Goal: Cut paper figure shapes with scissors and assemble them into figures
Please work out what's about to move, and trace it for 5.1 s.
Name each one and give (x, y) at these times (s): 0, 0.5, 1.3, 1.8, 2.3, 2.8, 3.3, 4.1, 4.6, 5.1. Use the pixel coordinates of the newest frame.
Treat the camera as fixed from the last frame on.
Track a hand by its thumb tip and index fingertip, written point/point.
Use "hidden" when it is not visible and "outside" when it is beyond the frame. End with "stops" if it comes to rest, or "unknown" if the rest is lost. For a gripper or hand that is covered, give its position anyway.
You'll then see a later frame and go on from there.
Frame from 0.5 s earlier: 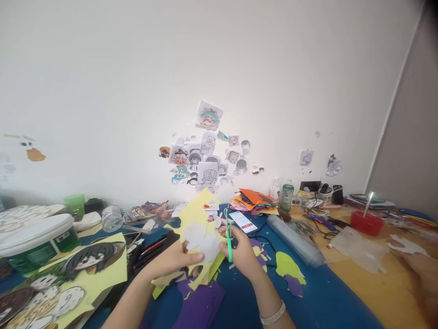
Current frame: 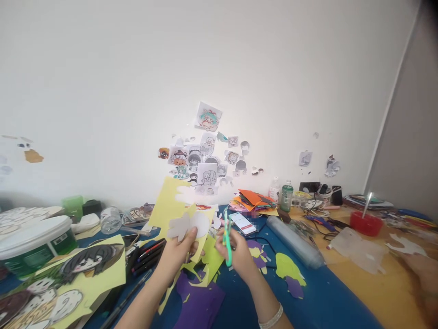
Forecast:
green-handled scissors: (228, 240) (219, 246) (218, 245) (219, 244) (220, 245) (215, 245) (215, 246) (212, 249) stops
yellow paper sheet with cutouts: (181, 230) (183, 237) (181, 239) (184, 237) (185, 238) (184, 236) (186, 234) stops
white paper figure template: (189, 226) (195, 231) (193, 232) (195, 231) (197, 233) (194, 231) (194, 232) (194, 234) stops
left hand: (200, 227)/(197, 244) (207, 235)/(204, 247) (206, 233)/(204, 240) (207, 232)/(204, 232) (206, 234)/(202, 234) (205, 231)/(199, 230) (204, 232)/(197, 234) (204, 234)/(197, 229) (205, 238)/(200, 232) (206, 239)/(201, 232)
right hand: (215, 246)/(217, 235) (206, 258)/(204, 246) (205, 260)/(207, 250) (206, 261)/(208, 250) (206, 260)/(206, 244) (203, 261)/(205, 250) (202, 264)/(204, 254) (200, 268)/(204, 260) (199, 269)/(204, 260) (199, 270)/(202, 257)

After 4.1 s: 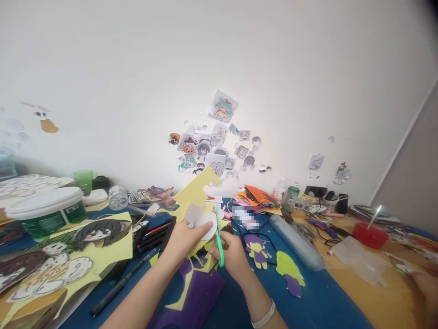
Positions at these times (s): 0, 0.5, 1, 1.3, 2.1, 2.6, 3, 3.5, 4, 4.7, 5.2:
yellow paper sheet with cutouts: (194, 221) (195, 223) (195, 223) (196, 224) (197, 225) (199, 228) (200, 226) (202, 225) stops
white paper figure template: (201, 221) (202, 222) (202, 223) (202, 225) (199, 228) (200, 228) (200, 229) (203, 230) (205, 229) stops
left hand: (211, 222)/(204, 217) (212, 226)/(206, 220) (214, 227)/(207, 220) (211, 229)/(207, 222) (208, 234)/(205, 230) (209, 228)/(204, 229) (210, 228)/(206, 228) (213, 227)/(210, 225) (217, 225)/(215, 222) stops
right hand: (206, 254)/(209, 247) (205, 255)/(209, 247) (204, 256)/(207, 244) (204, 258)/(206, 243) (204, 260)/(211, 229) (202, 262)/(214, 222) (204, 260)/(216, 221) (207, 257)/(219, 218) (214, 254)/(222, 215) (210, 249)/(229, 212) (210, 249)/(231, 212)

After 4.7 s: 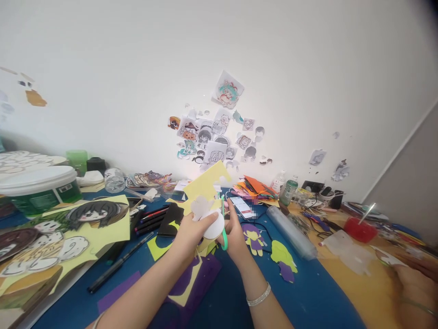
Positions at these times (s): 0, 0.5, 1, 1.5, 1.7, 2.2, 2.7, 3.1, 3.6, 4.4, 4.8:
green-handled scissors: (223, 226) (222, 225) (222, 226) (222, 228) (222, 227) (224, 224) (227, 226) (225, 225) (238, 213) (247, 212) (239, 212)
yellow paper sheet with cutouts: (203, 210) (202, 210) (204, 209) (204, 209) (203, 208) (202, 207) (203, 208) (202, 207) (207, 212) (217, 211) (207, 211)
white paper figure template: (208, 218) (207, 217) (206, 215) (207, 216) (207, 216) (209, 217) (210, 218) (209, 217) (215, 216) (224, 214) (212, 205)
right hand: (209, 236)/(229, 201) (209, 236)/(231, 201) (209, 237)/(229, 201) (208, 239)/(229, 200) (209, 237)/(230, 200) (211, 233)/(233, 200) (212, 235)/(231, 199) (212, 232)/(230, 200) (224, 221)/(230, 201) (236, 210)/(240, 209) (224, 217)/(229, 211)

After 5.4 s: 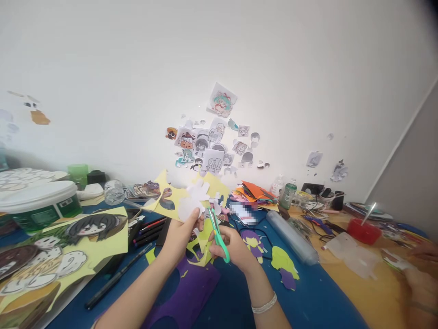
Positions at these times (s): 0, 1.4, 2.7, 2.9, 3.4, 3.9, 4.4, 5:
yellow paper sheet with cutouts: (193, 212) (209, 212) (211, 217) stops
white paper figure template: (194, 202) (207, 210) (210, 212) (210, 212) (210, 212) (211, 213) stops
left hand: (201, 210)/(202, 219) (213, 221)/(209, 233) (214, 224)/(208, 231) (214, 224)/(211, 226) (213, 218)/(212, 215) (214, 219)/(211, 214) (215, 220)/(213, 214) (214, 221)/(212, 220)
right hand: (207, 253)/(210, 242) (205, 248)/(206, 236) (205, 250)/(207, 237) (205, 249)/(208, 238) (204, 249)/(207, 236) (204, 250)/(207, 231) (206, 248)/(212, 232) (205, 248)/(214, 238)

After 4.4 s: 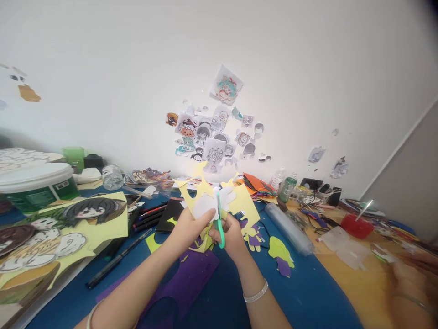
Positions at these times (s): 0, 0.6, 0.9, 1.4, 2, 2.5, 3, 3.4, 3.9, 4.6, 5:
green-handled scissors: (220, 220) (219, 221) (220, 220) (214, 238) (227, 233) (222, 232) (218, 233) stops
yellow paper sheet with cutouts: (215, 203) (215, 205) (216, 205) (197, 201) (197, 204) (205, 212) (204, 214) stops
white paper figure template: (214, 203) (214, 204) (214, 204) (197, 193) (198, 196) (206, 205) (205, 206) stops
left hand: (216, 209)/(214, 203) (215, 210)/(213, 209) (217, 211)/(213, 216) (202, 200)/(198, 213) (200, 203)/(197, 216) (206, 215)/(202, 220) (205, 216)/(201, 222) stops
right hand: (206, 235)/(212, 220) (205, 236)/(214, 226) (206, 234)/(212, 221) (210, 261)/(204, 241) (223, 248)/(218, 243) (215, 249)/(209, 241) (211, 251)/(208, 243) (209, 250)/(210, 241) (208, 249)/(207, 241) (206, 247)/(204, 239) (205, 247)/(203, 238)

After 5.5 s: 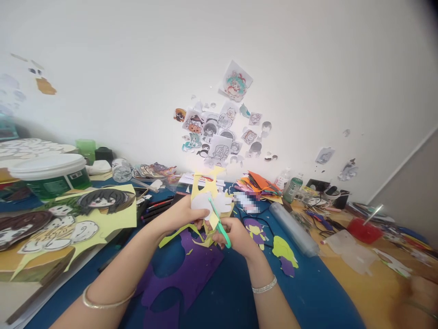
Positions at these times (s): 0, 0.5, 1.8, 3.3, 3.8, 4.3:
green-handled scissors: (220, 227) (220, 225) (233, 209) (228, 211) (236, 210) (250, 206)
yellow paper sheet with cutouts: (209, 208) (210, 208) (212, 204) (200, 197) (208, 200) (216, 206)
white paper figure template: (209, 203) (210, 203) (215, 201) (197, 188) (205, 190) (221, 204)
left hand: (211, 214)/(208, 215) (211, 215)/(210, 215) (219, 208)/(217, 211) (205, 191)/(202, 191) (211, 195)/(209, 191) (230, 210)/(226, 206)
right hand: (210, 241)/(207, 230) (209, 239)/(207, 231) (220, 212)/(225, 200) (215, 219)/(221, 209) (222, 211)/(228, 204) (237, 204)/(243, 203)

